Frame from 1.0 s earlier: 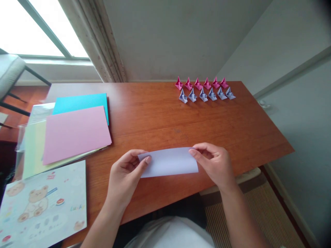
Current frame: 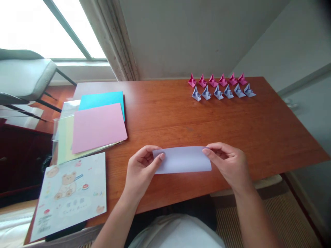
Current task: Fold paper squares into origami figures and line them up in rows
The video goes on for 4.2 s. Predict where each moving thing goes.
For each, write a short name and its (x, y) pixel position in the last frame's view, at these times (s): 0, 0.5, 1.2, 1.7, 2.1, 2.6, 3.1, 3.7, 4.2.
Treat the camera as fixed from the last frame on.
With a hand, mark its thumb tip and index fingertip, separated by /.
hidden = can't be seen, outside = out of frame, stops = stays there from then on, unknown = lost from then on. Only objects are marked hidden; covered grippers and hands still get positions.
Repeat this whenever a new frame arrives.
left hand: (165, 154)/(161, 152) (165, 154)/(160, 147) (165, 154)/(161, 149) (164, 155)/(159, 148) (163, 156)/(158, 154) (160, 155)/(157, 156) stops

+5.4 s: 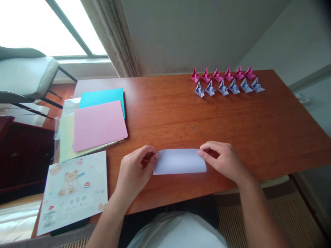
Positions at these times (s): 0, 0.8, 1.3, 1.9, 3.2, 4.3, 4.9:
lavender origami paper sheet: (179, 161) (177, 155) stops
left hand: (157, 155)/(156, 157) (154, 150)/(156, 152) (154, 149)/(155, 151) (157, 152)/(166, 153) (173, 168)/(176, 158) (184, 200)/(178, 158) (183, 200)/(178, 157)
right hand: (199, 151)/(201, 156) (194, 145)/(198, 150) (193, 145)/(198, 148) (191, 145)/(188, 150) (186, 161)/(178, 151) (186, 180)/(178, 157) (193, 178)/(181, 160)

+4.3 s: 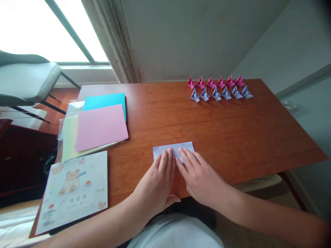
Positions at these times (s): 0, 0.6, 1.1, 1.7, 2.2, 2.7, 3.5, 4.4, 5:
lavender origami paper sheet: (174, 153) (174, 154) (175, 154) (173, 153) (173, 154) (172, 155) (174, 152) (184, 163) (186, 166)
left hand: (182, 199)/(175, 158) (180, 200)/(176, 158) (180, 200)/(175, 157) (189, 199)/(180, 159) (178, 206)/(176, 164) (171, 198)/(155, 172) (173, 164)/(176, 163) (164, 159)/(164, 164) (172, 165)/(174, 168)
right hand: (184, 180)/(176, 158) (190, 178)/(179, 160) (207, 176)/(197, 158) (189, 175)/(180, 158) (191, 173)/(181, 158) (190, 168)/(180, 159) (183, 162)/(180, 161) (202, 147)/(198, 147) (202, 146)/(199, 152)

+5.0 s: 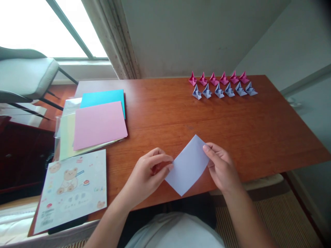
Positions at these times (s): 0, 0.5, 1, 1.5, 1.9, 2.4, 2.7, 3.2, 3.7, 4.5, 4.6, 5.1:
lavender origami paper sheet: (187, 165) (190, 167) (186, 162) (190, 144) (186, 141) (184, 153) stops
left hand: (173, 165)/(175, 167) (178, 170)/(180, 175) (175, 162)/(172, 170) (176, 152)/(176, 153) (183, 150)/(184, 150) (180, 150)/(181, 154) (180, 147)/(178, 150) (179, 147)/(177, 149) (179, 150)/(178, 150) (177, 148)/(178, 150) stops
right hand: (204, 146)/(200, 151) (193, 152)/(190, 151) (193, 155)/(193, 156) (195, 152)/(193, 149) (181, 160)/(179, 150) (190, 144)/(188, 143) (190, 145)/(189, 145) (188, 146)/(188, 147) (189, 146)/(189, 146) (188, 147)/(189, 148) (189, 147)/(189, 147) (194, 144)/(191, 144)

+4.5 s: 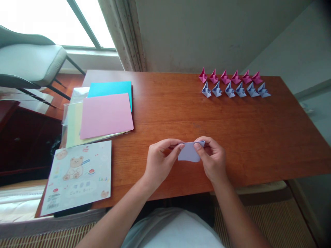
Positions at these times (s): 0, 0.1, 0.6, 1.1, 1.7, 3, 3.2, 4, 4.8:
lavender origami paper sheet: (190, 152) (190, 152) (189, 152) (188, 142) (191, 145) (190, 154) stops
left hand: (184, 145)/(184, 147) (184, 145)/(184, 147) (182, 145)/(182, 146) (182, 152)/(188, 151) (189, 161)/(198, 158) (184, 147)/(184, 148) (184, 147)/(185, 148) (184, 146)/(184, 147) (182, 146)/(182, 147)
right hand: (195, 145)/(195, 145) (195, 145)/(196, 145) (201, 142)/(198, 142) (202, 142)/(197, 136) (205, 147)/(198, 137) (196, 148)/(193, 144) (195, 146)/(195, 146) (195, 145)/(194, 146) (199, 142)/(197, 144)

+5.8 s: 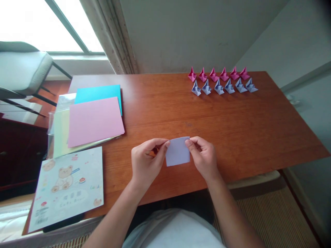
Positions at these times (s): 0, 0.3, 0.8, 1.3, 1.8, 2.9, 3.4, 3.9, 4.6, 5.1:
lavender origami paper sheet: (178, 151) (175, 150) (170, 146) (171, 146) (172, 144) (181, 158) (177, 153) (174, 146) (174, 150) (175, 147)
left hand: (168, 143)/(168, 146) (166, 142)/(166, 144) (161, 139)/(161, 140) (162, 139)/(161, 140) (163, 138)/(163, 139) (173, 148)/(172, 155) (168, 144)/(168, 152) (166, 143)/(166, 146) (170, 148)/(169, 153) (172, 150)/(173, 150)
right hand: (185, 141)/(186, 150) (183, 143)/(184, 151) (179, 145)/(180, 150) (180, 144)/(180, 150) (181, 143)/(180, 148) (187, 142)/(186, 150) (185, 143)/(186, 153) (186, 142)/(184, 147) (179, 150)/(175, 137) (176, 152)/(171, 140)

